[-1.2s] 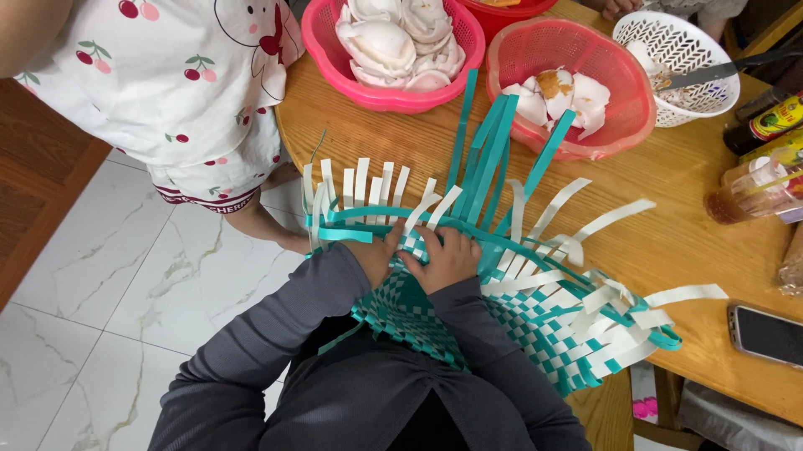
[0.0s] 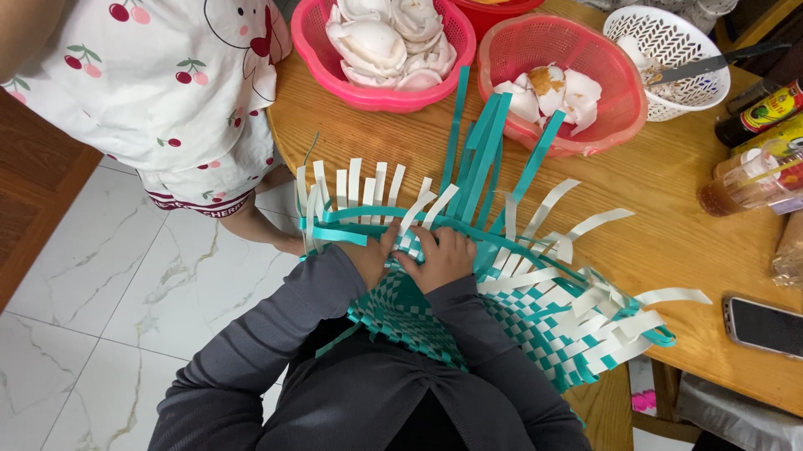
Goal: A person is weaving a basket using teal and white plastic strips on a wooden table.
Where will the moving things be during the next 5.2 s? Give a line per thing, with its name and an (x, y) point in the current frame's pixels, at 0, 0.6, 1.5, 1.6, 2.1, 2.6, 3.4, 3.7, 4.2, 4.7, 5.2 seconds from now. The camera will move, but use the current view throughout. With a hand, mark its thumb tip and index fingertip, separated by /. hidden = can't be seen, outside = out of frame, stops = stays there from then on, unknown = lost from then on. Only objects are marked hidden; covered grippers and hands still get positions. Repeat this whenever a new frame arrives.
left hand: (376, 266)/(401, 234) (375, 260)/(401, 232) (386, 268)/(398, 228) (390, 270)/(397, 223) (388, 272)/(396, 221) (392, 272)/(400, 219) (405, 272)/(417, 225) (414, 280)/(423, 229) (399, 280)/(413, 227) (403, 269)/(417, 227) (401, 263)/(413, 225)
right hand: (396, 253)/(414, 230) (396, 252)/(415, 230) (416, 263)/(420, 239) (444, 309)/(447, 306) outside outside outside unknown

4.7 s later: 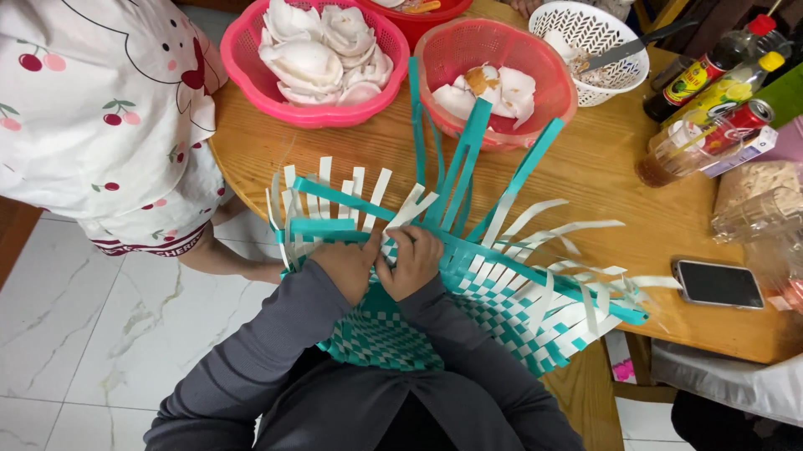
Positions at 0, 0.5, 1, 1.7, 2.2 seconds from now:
left hand: (366, 281)/(374, 237) (363, 275)/(370, 236) (370, 277)/(367, 226) (358, 265)/(354, 228) (359, 268)/(354, 227)
right hand: (385, 246)/(384, 234) (377, 248)/(377, 235) (373, 247)/(375, 237) stops

